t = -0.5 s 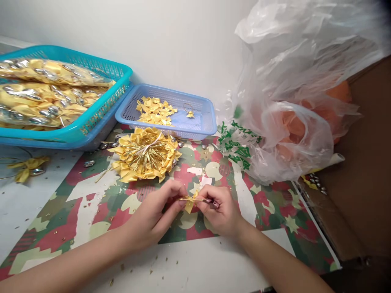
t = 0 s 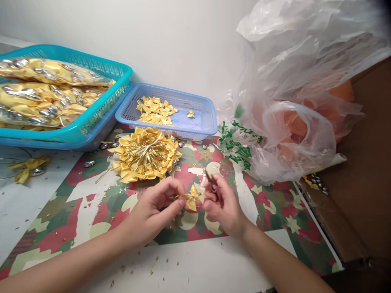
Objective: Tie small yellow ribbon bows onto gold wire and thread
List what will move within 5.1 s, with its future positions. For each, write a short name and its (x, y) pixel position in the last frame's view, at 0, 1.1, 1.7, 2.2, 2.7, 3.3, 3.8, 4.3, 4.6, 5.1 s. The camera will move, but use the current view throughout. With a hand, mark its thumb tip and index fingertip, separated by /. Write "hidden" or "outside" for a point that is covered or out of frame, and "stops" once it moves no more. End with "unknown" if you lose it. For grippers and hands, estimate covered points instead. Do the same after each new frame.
thread snips with dark blades: (211, 182) (198, 192) stops
yellow ribbon bow with gold loop: (192, 198) (184, 186) stops
left hand: (184, 196)/(183, 199) (184, 189)/(174, 185) stops
right hand: (205, 201)/(207, 195) (197, 197)/(201, 191) stops

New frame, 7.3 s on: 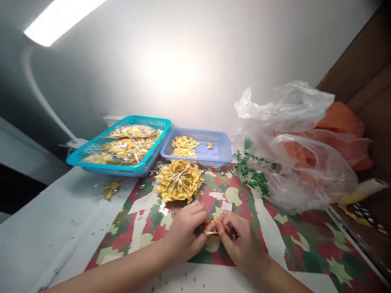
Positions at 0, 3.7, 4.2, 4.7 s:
thread snips with dark blades: (231, 231) (243, 219) stops
yellow ribbon bow with gold loop: (213, 226) (104, 194) stops
yellow ribbon bow with gold loop: (210, 146) (210, 146) (209, 146) (205, 138)
left hand: (210, 222)/(205, 235) (161, 202)/(158, 218) (155, 198)/(152, 214) (156, 196)/(148, 215)
right hand: (219, 224)/(228, 236) outside (207, 150)/(209, 147) (199, 136)/(202, 134)

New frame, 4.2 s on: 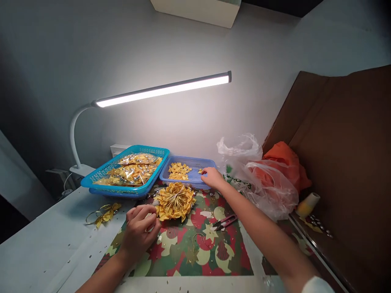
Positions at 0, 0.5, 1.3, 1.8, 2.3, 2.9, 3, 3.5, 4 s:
yellow ribbon bow with gold loop: (201, 171) (198, 164) (205, 218) (206, 222) (205, 222) (205, 224) (205, 223) (203, 221) (200, 222)
left hand: (157, 214)/(153, 230) (157, 213)/(149, 231) (206, 223)/(205, 215) (202, 228)/(198, 227) (201, 229)/(198, 230) (199, 230)/(200, 232) (199, 230)/(200, 232) (198, 230)/(199, 228) (195, 225)/(196, 230)
right hand: (199, 174)/(201, 172) (193, 163)/(196, 161) (208, 219)/(207, 219) (211, 216)/(212, 217) (205, 231)/(207, 216) (210, 221)/(207, 227) (211, 219)/(208, 225) (208, 225)/(205, 226) (209, 223)/(206, 227)

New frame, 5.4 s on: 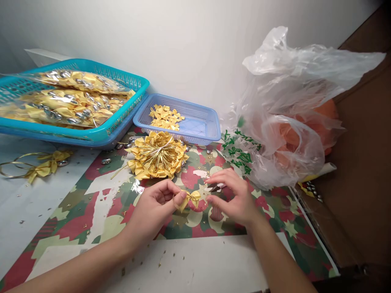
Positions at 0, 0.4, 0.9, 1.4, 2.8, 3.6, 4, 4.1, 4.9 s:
thread snips with dark blades: (215, 188) (217, 180) (208, 192) (208, 194) (207, 195) (207, 196) (224, 185) (214, 190) (222, 196)
yellow ribbon bow with gold loop: (191, 198) (192, 195) (193, 190) (192, 190) (191, 190) (193, 192) (193, 191) (196, 195) (196, 191)
left hand: (190, 191)/(180, 201) (188, 192)/(191, 194) (185, 196)/(185, 199) (182, 196)/(184, 202) (181, 196)/(182, 203) (185, 199)/(185, 204) (186, 198)/(186, 203) (189, 201)/(190, 207) (193, 192)/(186, 193)
right hand: (206, 195)/(206, 188) (221, 180)/(219, 181) (215, 191)/(213, 202) (212, 194)/(211, 200) (208, 196)/(209, 200) (205, 197)/(208, 203) (206, 195)/(210, 185) (201, 195)/(203, 191) (203, 190)/(205, 197)

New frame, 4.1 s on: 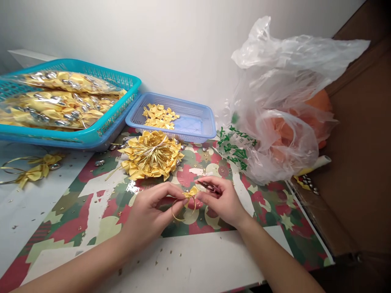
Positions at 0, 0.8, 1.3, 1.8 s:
thread snips with dark blades: (209, 187) (216, 193) (216, 167) (212, 172)
yellow ribbon bow with gold loop: (191, 193) (191, 189) (186, 179) (187, 184)
left hand: (184, 199)/(185, 205) (188, 190)/(181, 191) (186, 186)/(184, 182) (183, 192)/(187, 178)
right hand: (196, 193)/(198, 189) (198, 187)/(200, 195) (215, 170)/(215, 171) (219, 174)/(215, 170)

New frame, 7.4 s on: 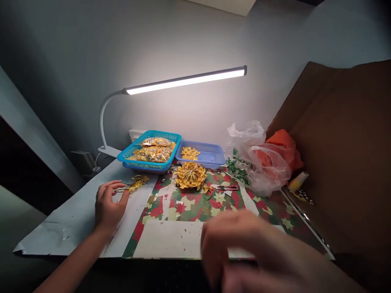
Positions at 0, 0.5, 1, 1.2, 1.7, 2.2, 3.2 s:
thread snips with dark blades: (227, 188) (227, 188) (227, 188) (227, 188) (227, 188) (227, 188) (214, 185)
yellow ribbon bow with gold loop: (208, 190) (205, 188) (199, 189) (200, 187) (200, 188) (200, 188) (198, 192)
left hand: (128, 187)/(125, 187) (199, 195)/(198, 196) (202, 191)/(200, 189) (199, 190)/(197, 189) (199, 191)/(197, 187) (198, 188)/(198, 188) (199, 194)/(198, 189)

